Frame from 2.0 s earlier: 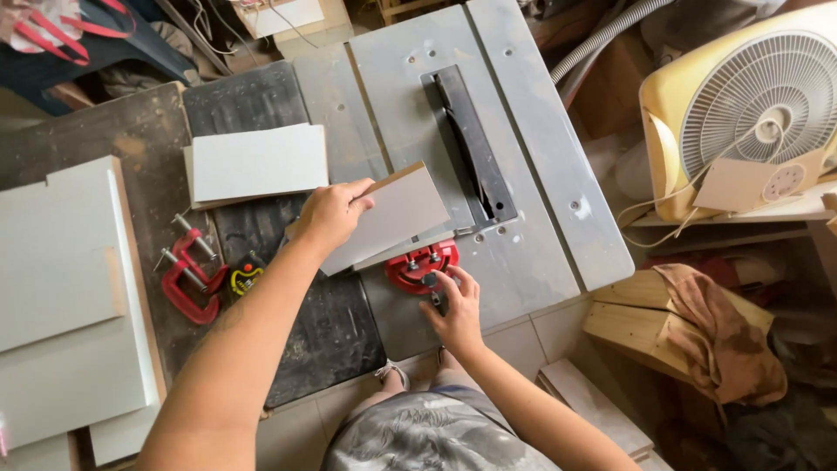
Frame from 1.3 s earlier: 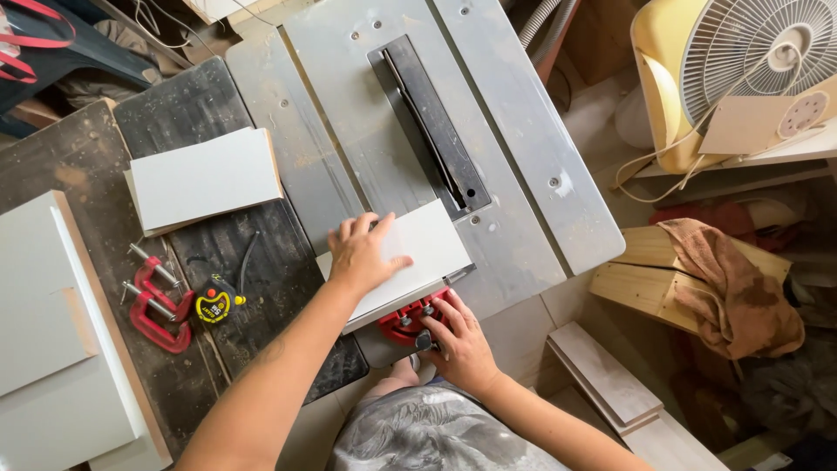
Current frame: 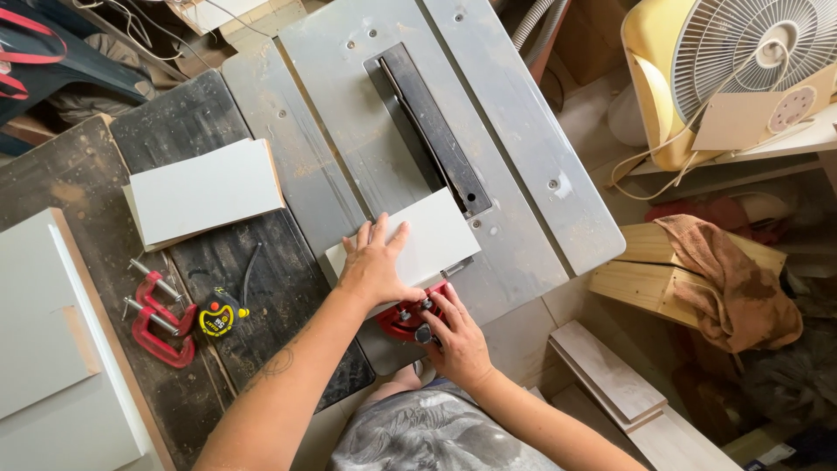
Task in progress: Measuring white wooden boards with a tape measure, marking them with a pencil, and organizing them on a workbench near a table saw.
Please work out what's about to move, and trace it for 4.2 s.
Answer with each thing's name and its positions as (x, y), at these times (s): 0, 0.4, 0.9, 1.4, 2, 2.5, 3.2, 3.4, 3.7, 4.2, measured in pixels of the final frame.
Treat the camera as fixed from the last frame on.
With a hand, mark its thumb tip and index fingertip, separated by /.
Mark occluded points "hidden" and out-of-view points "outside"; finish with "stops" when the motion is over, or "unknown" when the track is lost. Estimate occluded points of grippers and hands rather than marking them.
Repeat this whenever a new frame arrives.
white rectangular board: (403, 249) (401, 244) (399, 238) (395, 233) (388, 217) (384, 210) (378, 199) (378, 195) (375, 191) (372, 185)
red miter gauge: (412, 314) (410, 311) (410, 307) (406, 301) (399, 287) (396, 281) (391, 274) (389, 271) (386, 268) (384, 265)
left hand: (426, 300)/(405, 223) (425, 293)/(404, 217) (423, 288)/(401, 212) (415, 282)/(397, 210) (408, 264)/(391, 197) (405, 257)/(387, 188) (401, 245)/(382, 178) (400, 242)/(380, 176) (398, 237)/(379, 172) (394, 230)/(375, 165)
right hand: (428, 337)/(422, 311) (429, 332)/(419, 306) (435, 321)/(418, 303) (424, 315)/(412, 296) (414, 299)/(405, 281) (411, 292)/(400, 275) (405, 282)/(395, 265) (406, 280)/(394, 262) (402, 275)/(392, 257) (399, 269)/(388, 251)

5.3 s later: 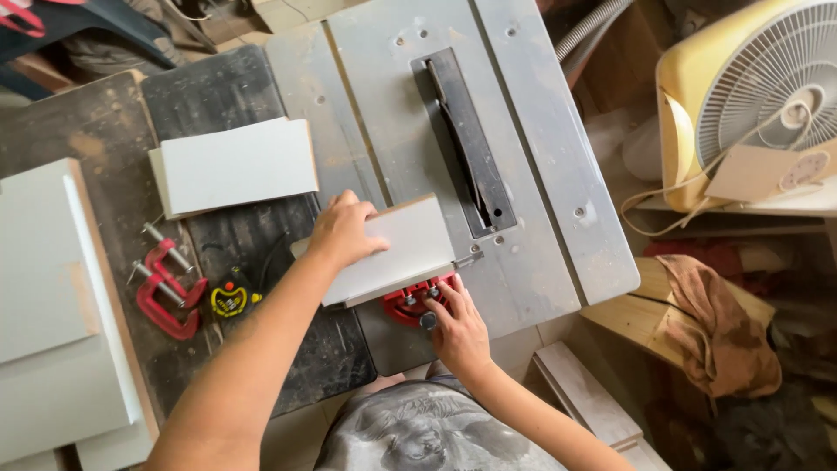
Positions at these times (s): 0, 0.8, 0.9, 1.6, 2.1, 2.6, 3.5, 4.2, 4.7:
white rectangular board: (379, 251) (343, 342) (332, 339) (227, 170) (233, 160) (171, 283) (62, 407) (75, 375) (77, 371)
red miter gauge: (420, 298) (432, 279) stops
stack of small white boards: (237, 166) (237, 166) (237, 166) (237, 166) (236, 165) (162, 277) (61, 415) (79, 389) (79, 385)
white board with tan edge: (39, 311) (39, 311) (39, 311) (39, 311) (39, 311) (39, 311) (39, 311) (43, 299) (66, 274)
left hand: (389, 247)/(373, 222) (239, 442)/(218, 409) (213, 432)/(204, 402) (172, 199)/(159, 190) (197, 186)/(182, 180) (97, 335)/(71, 298) outside outside outside
right hand: (439, 323)/(427, 301) (418, 338)/(405, 322) (405, 335)/(393, 319) (272, 178)/(298, 157) (258, 170)/(283, 163) (222, 304)/(232, 266) (110, 374)/(131, 357) (93, 364)/(127, 343) (50, 287)/(94, 266)

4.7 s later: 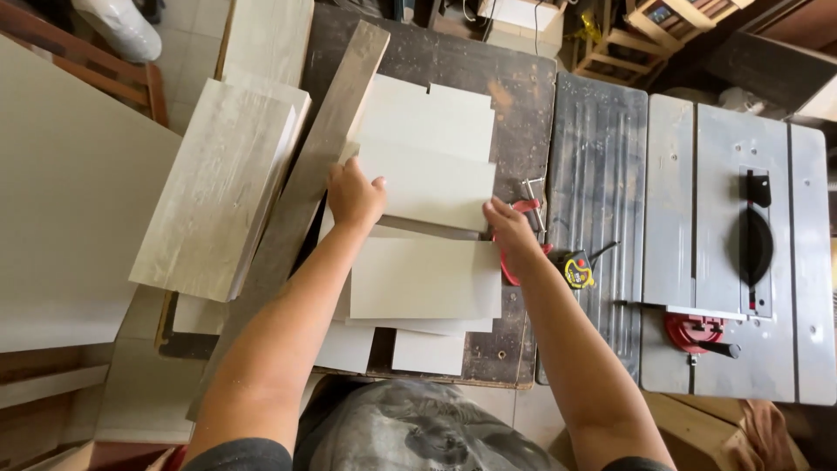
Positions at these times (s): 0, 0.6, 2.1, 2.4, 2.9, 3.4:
white rectangular board: (425, 277) (424, 327) (452, 272) (448, 270) (441, 265) (412, 259)
stack of small white boards: (421, 290) (424, 333) (456, 246) (454, 245) (448, 241) (425, 235)
white board with tan edge: (422, 188) (426, 281) (449, 287) (445, 284) (438, 279) (414, 277)
left hand: (378, 181)/(357, 168) (383, 291)/(347, 267) (431, 298)/(404, 209) (425, 296)/(403, 214) (424, 291)/(404, 220) (415, 288)/(413, 253)
right hand: (485, 203)/(491, 201) (477, 304)/(479, 294) (433, 304)/(455, 248) (441, 309)/(495, 246) (435, 302)/(488, 244) (449, 314)/(501, 242)

